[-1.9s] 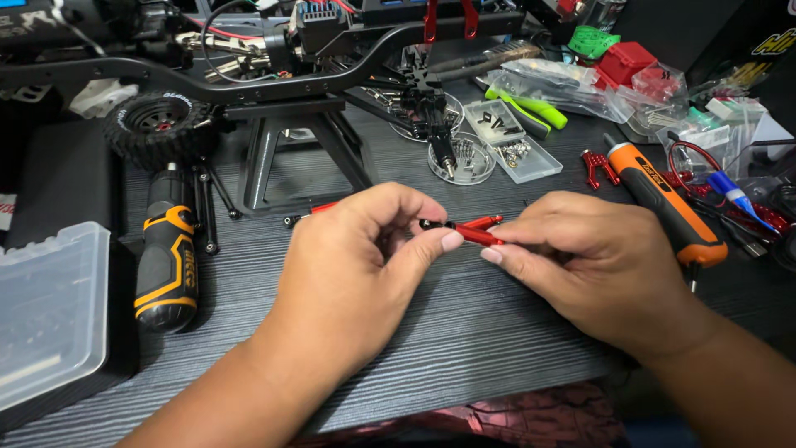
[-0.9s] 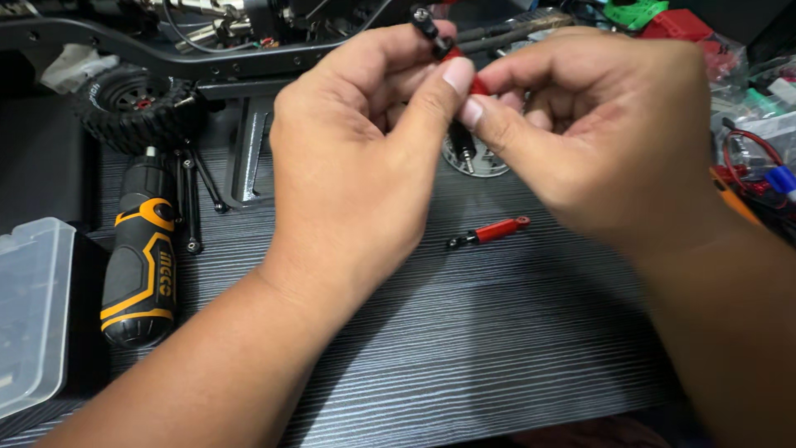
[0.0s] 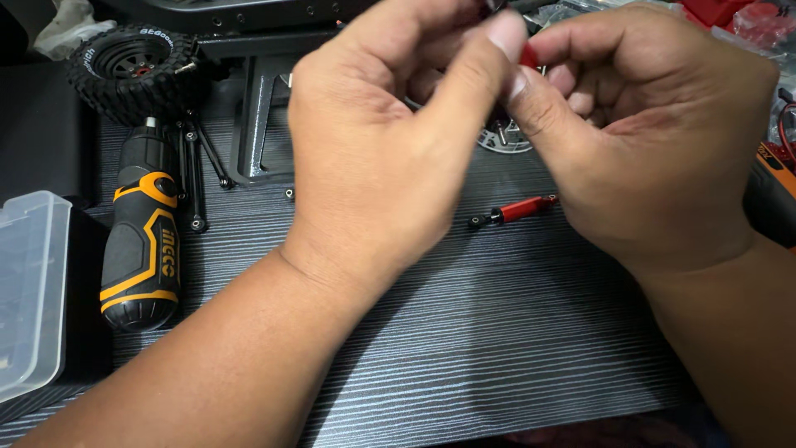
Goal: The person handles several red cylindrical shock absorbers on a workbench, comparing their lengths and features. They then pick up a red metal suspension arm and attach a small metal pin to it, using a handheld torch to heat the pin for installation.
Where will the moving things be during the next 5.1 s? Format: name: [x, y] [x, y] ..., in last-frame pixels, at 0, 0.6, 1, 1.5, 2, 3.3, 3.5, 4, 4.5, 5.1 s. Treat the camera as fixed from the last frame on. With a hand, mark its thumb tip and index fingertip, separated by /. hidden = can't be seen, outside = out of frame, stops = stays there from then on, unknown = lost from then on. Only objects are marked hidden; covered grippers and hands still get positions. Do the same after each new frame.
red shock absorber: [522, 47] [489, 44] [505, 40] [510, 40] [524, 35] [532, 32] [531, 34] [529, 39] [520, 49] [527, 34]
left hand: [499, 37]/[500, 23] [474, 22]/[484, 22] [484, 17]/[496, 29] [482, 28]/[484, 22] [481, 36]/[491, 32] [487, 66]/[492, 88] [488, 71]/[497, 91] [509, 95]/[485, 74] [506, 96]/[494, 94] [504, 99]/[464, 69]
right hand: [513, 72]/[529, 49] [528, 79]/[531, 56] [520, 87]/[526, 76] [534, 58]/[540, 48] [579, 17]/[553, 65] outside/[565, 52] [582, 15]/[561, 55] [569, 21]/[583, 88] [552, 17]/[556, 69] [550, 16]/[544, 60]

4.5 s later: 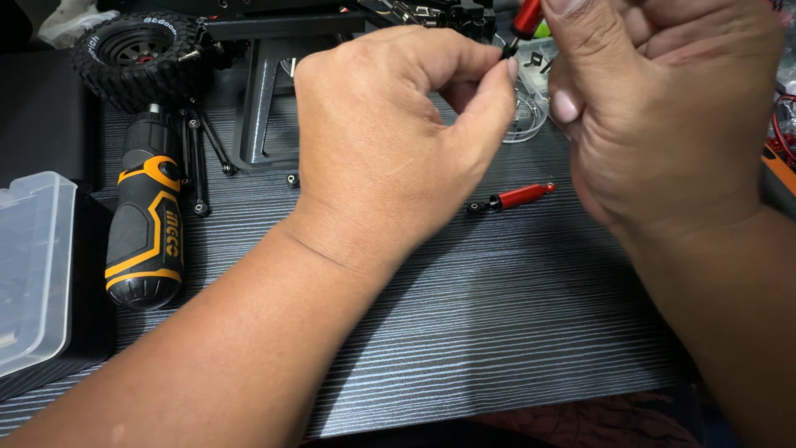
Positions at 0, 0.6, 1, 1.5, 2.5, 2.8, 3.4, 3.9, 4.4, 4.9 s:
red shock absorber: [527, 17] [534, 4] [528, 2] outside [519, 32] [520, 34] [515, 44] [520, 45] [525, 32] [518, 45]
left hand: [512, 66]/[500, 65] [509, 71]/[469, 40] [517, 51]/[489, 27] outside/[468, 8] outside outside/[470, 4] outside/[472, 7] outside/[504, 16] outside/[499, 7] outside/[509, 8]
right hand: outside/[563, 40] outside/[550, 31] outside/[552, 42] outside/[566, 6] [514, 69]/[529, 49] [513, 73]/[523, 56] [514, 77]/[524, 67] [515, 79]/[526, 67] [520, 69]/[528, 62] [512, 78]/[522, 69]

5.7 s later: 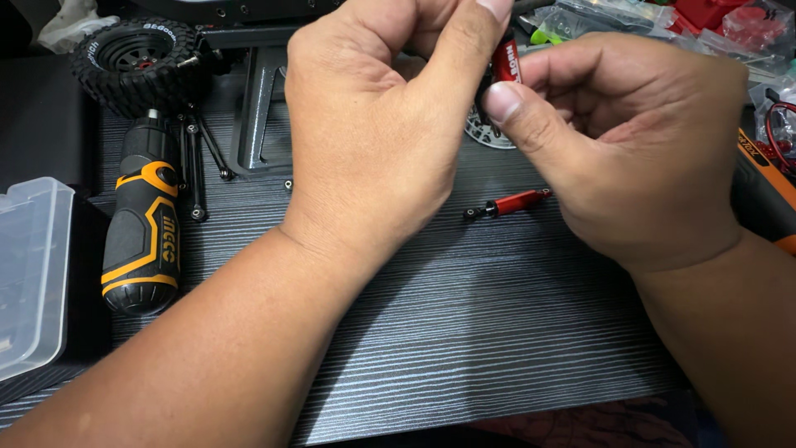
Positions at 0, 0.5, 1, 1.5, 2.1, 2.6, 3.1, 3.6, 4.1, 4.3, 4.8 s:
red shock absorber: [505, 60] [485, 51] [504, 51] outside [514, 28] [502, 33] [502, 29] [517, 29] [528, 25] [531, 24] [536, 18]
left hand: outside/[499, 40] outside/[470, 11] outside/[499, 16] outside/[463, 14] [477, 79]/[471, 51] [476, 79]/[478, 63] [493, 66]/[499, 55] [493, 72]/[496, 60] [493, 72]/[497, 57] [494, 71]/[498, 56] [501, 63]/[505, 57]
right hand: [497, 98]/[508, 87] [499, 120]/[514, 45] [494, 88]/[511, 61] [545, 31]/[530, 17] [525, 24]/[506, 34] [508, 27]/[499, 35] [516, 29]/[499, 43] [508, 36]/[499, 54] [509, 38]/[508, 60] [513, 42]/[509, 51] [514, 39]/[508, 39]

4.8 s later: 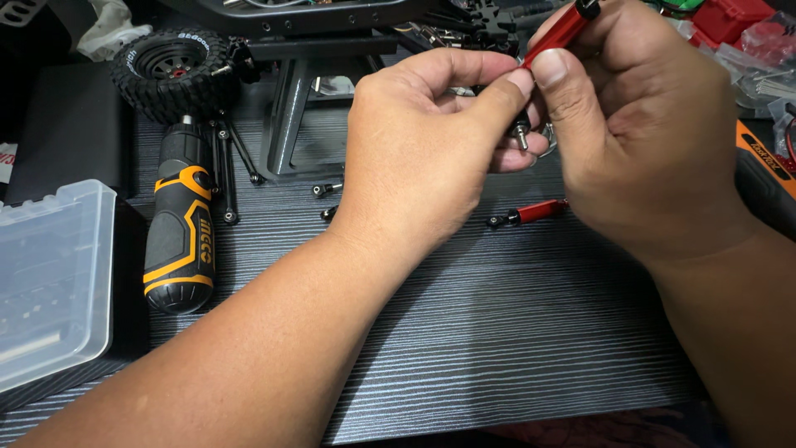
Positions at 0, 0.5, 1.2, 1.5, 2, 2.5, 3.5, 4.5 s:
red shock absorber: [562, 31] [564, 29] [549, 35] [538, 39] [529, 37] [518, 34] [524, 29] [531, 26]
round clear dish of silver screws: [539, 134] [539, 134] [539, 134] [539, 134] [539, 134] [539, 134] [537, 129] [520, 126]
left hand: [526, 73]/[529, 67] [507, 74]/[520, 66] [516, 77]/[519, 65] [526, 73]/[526, 66] [529, 80]/[524, 74] [521, 81]/[515, 73] [535, 59]/[522, 55] [536, 66]/[526, 64]
right hand: [541, 51]/[535, 51] [542, 44]/[538, 47] [536, 50]/[545, 60] [537, 57]/[533, 66] [522, 52]/[512, 70] [617, 64]/[614, 55] [561, 167]/[558, 149] [610, 134]/[615, 116]

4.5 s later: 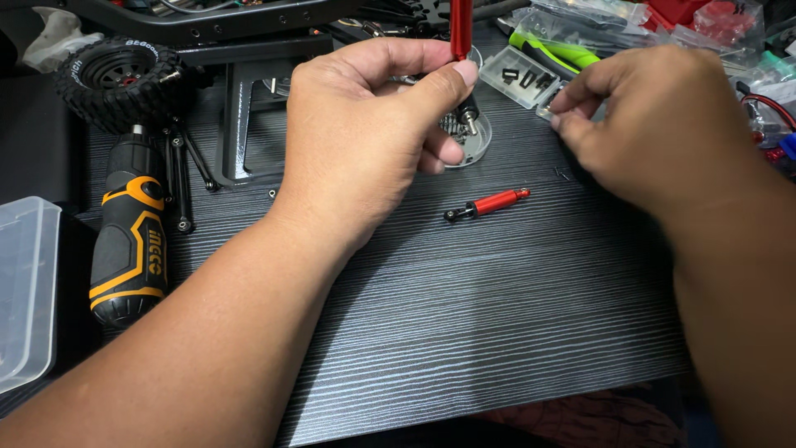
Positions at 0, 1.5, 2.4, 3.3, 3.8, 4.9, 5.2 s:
red shock absorber: [461, 25] [476, 14] [477, 14] [483, 14] [481, 15] [453, 22] [449, 20]
round clear dish with brass parts: hidden outside [485, 33] [501, 88] [506, 88] [520, 93] [533, 99]
small clear hinged parts box: [541, 95] [570, 46] stops
right hand: [560, 122]/[563, 104] [541, 116]/[534, 102] [490, 90]/[477, 63] [507, 130]/[518, 108] [492, 63]/[474, 42] [548, 152]/[552, 135] [572, 163]/[571, 142]

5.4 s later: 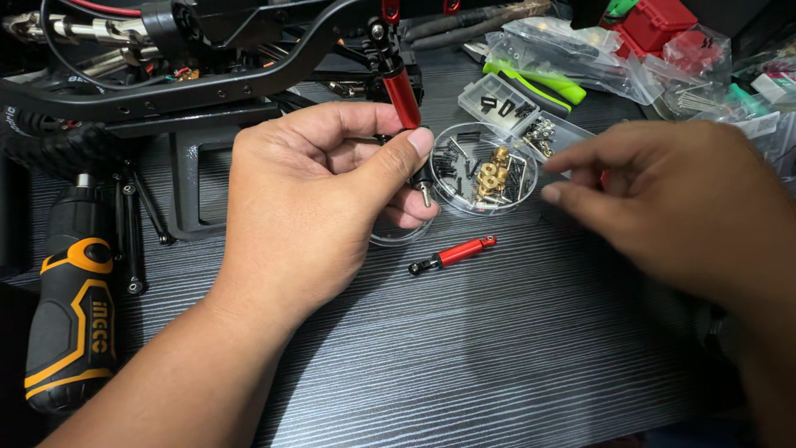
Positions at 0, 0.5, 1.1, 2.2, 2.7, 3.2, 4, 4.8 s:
red shock absorber: [399, 95] [401, 97] [402, 96] [404, 97] [406, 98] [406, 102] [415, 95] [425, 93]
right hand: [553, 198]/[561, 168] [560, 174]/[566, 166] [555, 158]/[562, 154] [466, 159]/[484, 145] [473, 143]/[483, 131] [462, 152]/[459, 168] [455, 140]/[456, 158] [472, 104]/[450, 99]

